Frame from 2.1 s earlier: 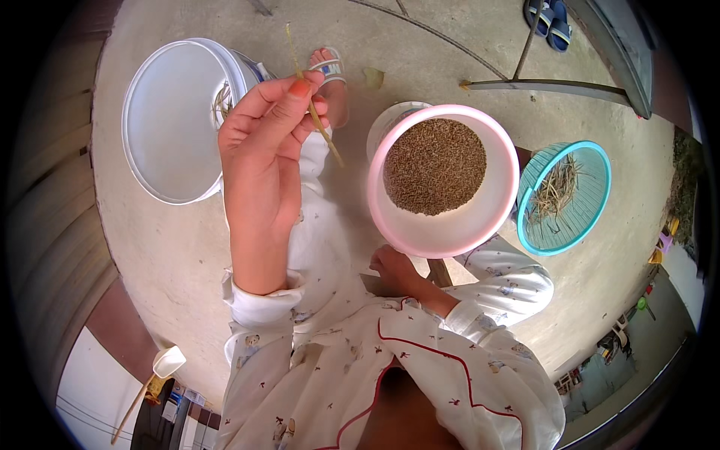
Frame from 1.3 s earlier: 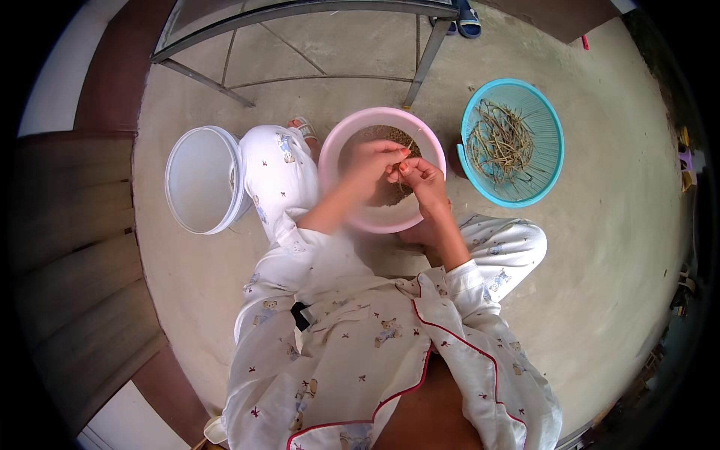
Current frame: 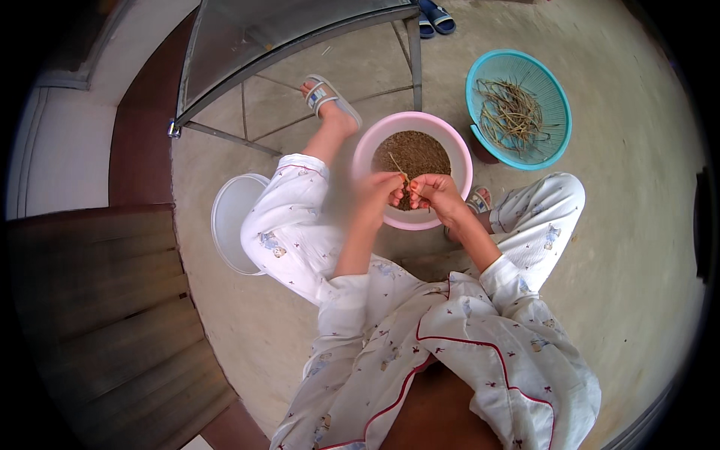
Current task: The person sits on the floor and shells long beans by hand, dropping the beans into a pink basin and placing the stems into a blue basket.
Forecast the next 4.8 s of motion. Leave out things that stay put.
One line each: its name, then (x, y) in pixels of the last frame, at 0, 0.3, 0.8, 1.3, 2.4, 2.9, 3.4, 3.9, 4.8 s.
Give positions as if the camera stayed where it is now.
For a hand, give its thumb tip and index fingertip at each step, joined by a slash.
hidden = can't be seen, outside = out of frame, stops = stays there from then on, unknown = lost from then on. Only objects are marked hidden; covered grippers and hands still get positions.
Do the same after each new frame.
right hand: (412, 185)/(409, 190) (414, 185)/(411, 187) (405, 173)/(410, 188) (403, 164)/(399, 183) (409, 166)/(410, 180) stops

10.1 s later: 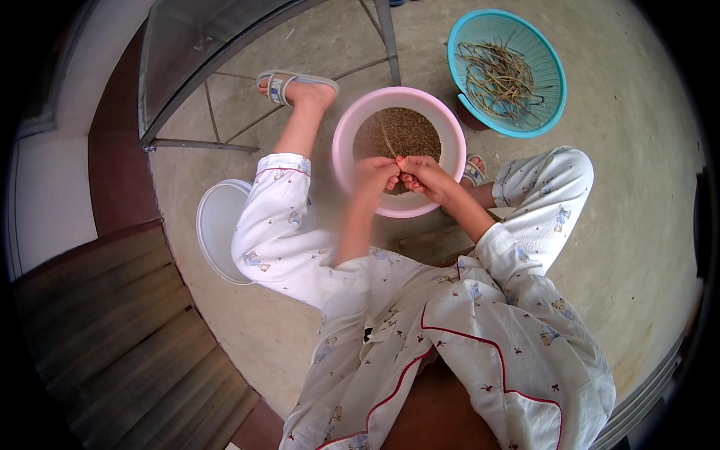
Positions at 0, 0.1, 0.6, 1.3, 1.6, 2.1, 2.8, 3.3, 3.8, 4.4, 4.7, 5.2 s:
yellow-green bean pod: (395, 156) (394, 158) (391, 157) (394, 157) (395, 157) (395, 157) (396, 160) (395, 156) (390, 158) (364, 148) (195, 210) hidden
left hand: (398, 167)/(399, 167) (397, 167)/(398, 168) (392, 162)/(394, 163) (398, 167)/(402, 167) (398, 167)/(401, 166) (398, 166)/(401, 167) (400, 169)/(401, 170) (397, 164)/(398, 165) (401, 169)/(401, 170) (374, 164)/(375, 163) (221, 209)/(222, 211) (206, 211)/(193, 203)
right hand: (400, 158)/(405, 172) (399, 158)/(404, 172) (405, 167)/(403, 170) (405, 169)/(404, 168) (406, 166)/(405, 166) (404, 166)/(404, 168) (402, 160)/(403, 172) (406, 169)/(405, 169) (406, 167)/(405, 171) (414, 163)/(408, 164) (408, 172)/(402, 168) (404, 176)/(400, 164)

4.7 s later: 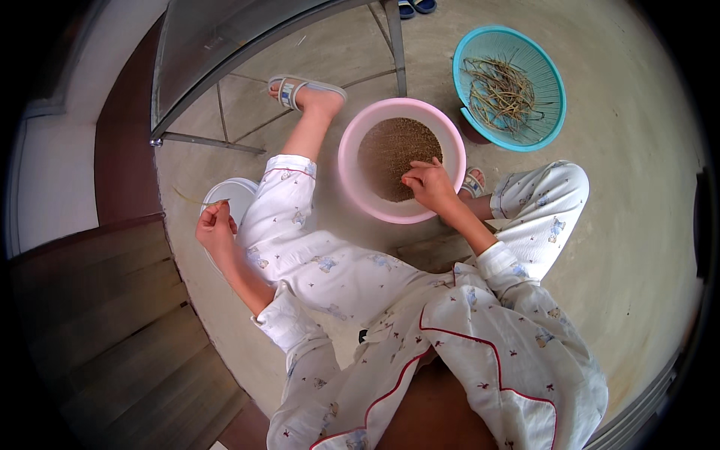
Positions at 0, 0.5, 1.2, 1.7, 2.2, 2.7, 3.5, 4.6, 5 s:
thin dried bean pod: hidden hidden hidden (529, 114) (532, 120) (401, 167) (400, 156) (396, 164) (396, 165)
left hand: (227, 204)/(228, 206) (212, 205)/(200, 197) (380, 178)/(381, 171) (379, 179)/(381, 172) (387, 175)/(388, 166) (399, 173)/(400, 167) (399, 170)/(403, 167) (395, 170)/(396, 168) (396, 172)/(395, 170)
right hand: (410, 180)/(405, 175) (406, 184)/(403, 172) (512, 127)/(515, 122) (514, 128)/(515, 124) (542, 127)/(540, 127) (409, 154)/(401, 146) (404, 163)/(401, 160) (406, 174)/(404, 171) (404, 171)/(402, 171)

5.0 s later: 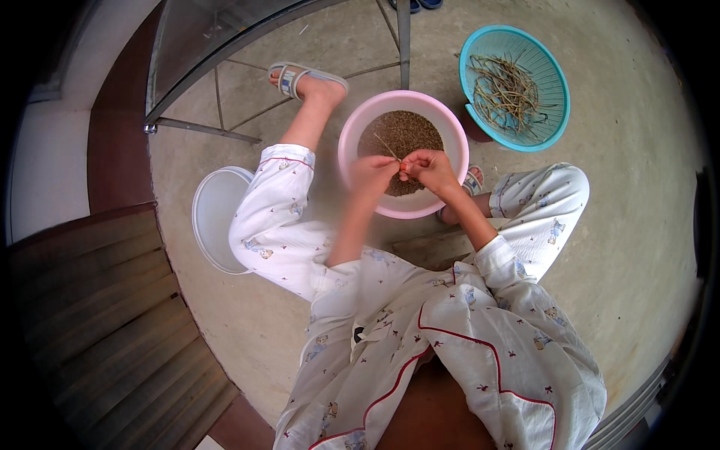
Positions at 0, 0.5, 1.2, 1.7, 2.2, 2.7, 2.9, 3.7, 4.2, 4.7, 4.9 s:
thin dried bean pod: (397, 159) (396, 157) (395, 155) (396, 155) (393, 157) (389, 167) (386, 165) (363, 149) (375, 155) (381, 172) (383, 178)
curved dried bean pod: hidden hidden hidden hidden hidden hidden hidden hidden hidden (464, 158) (424, 179)
left hand: (397, 166)/(396, 164) (396, 165)/(395, 163) (395, 162)/(395, 162) (395, 158)/(393, 157) (394, 160)/(392, 151) (373, 146)/(377, 143) (358, 143)/(363, 139) (364, 149)/(373, 148) (379, 153)/(386, 154) (417, 162)/(417, 157) (424, 173)/(424, 170)
right hand: (405, 166)/(402, 166) (408, 164)/(408, 164) (407, 161)/(408, 159) (405, 162)/(406, 160) (406, 164)/(404, 161) (407, 172)/(406, 167) (409, 170)/(409, 169) (492, 131)/(495, 126) (524, 127)/(527, 124) (503, 145)/(501, 143) (444, 162)/(436, 157)

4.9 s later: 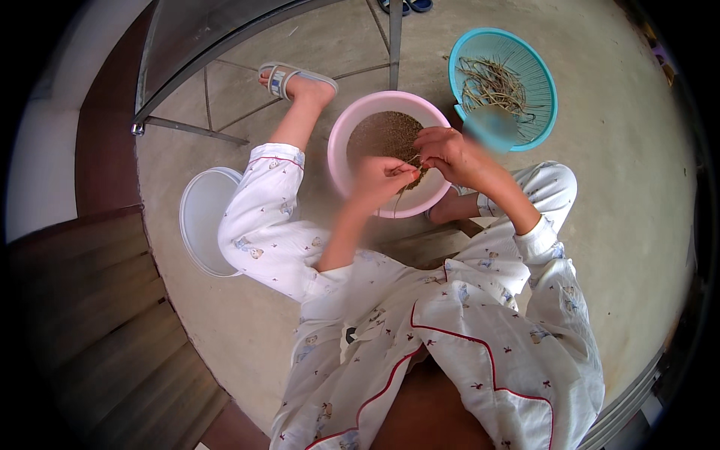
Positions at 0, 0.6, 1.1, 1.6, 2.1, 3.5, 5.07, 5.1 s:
thin dried bean pod: (372, 178) (380, 199) (377, 199) (381, 200) (380, 201) (378, 201) (376, 194) (376, 193)
curved dried bean pod: (414, 178) (393, 160) (393, 160) (392, 161) (393, 161) (390, 163) (387, 157) (388, 156)
left hand: (413, 172)/(413, 169) (390, 157)/(391, 155) (389, 162)/(390, 159) (387, 164)/(387, 164) (395, 166)/(396, 167) (392, 163)/(391, 165) (385, 160)/(386, 160) (386, 160)/(386, 160)
right hand: (434, 160)/(426, 156) (396, 167)/(393, 167) (399, 167)/(396, 166) (397, 168)/(394, 169) (395, 158)/(395, 163) stops

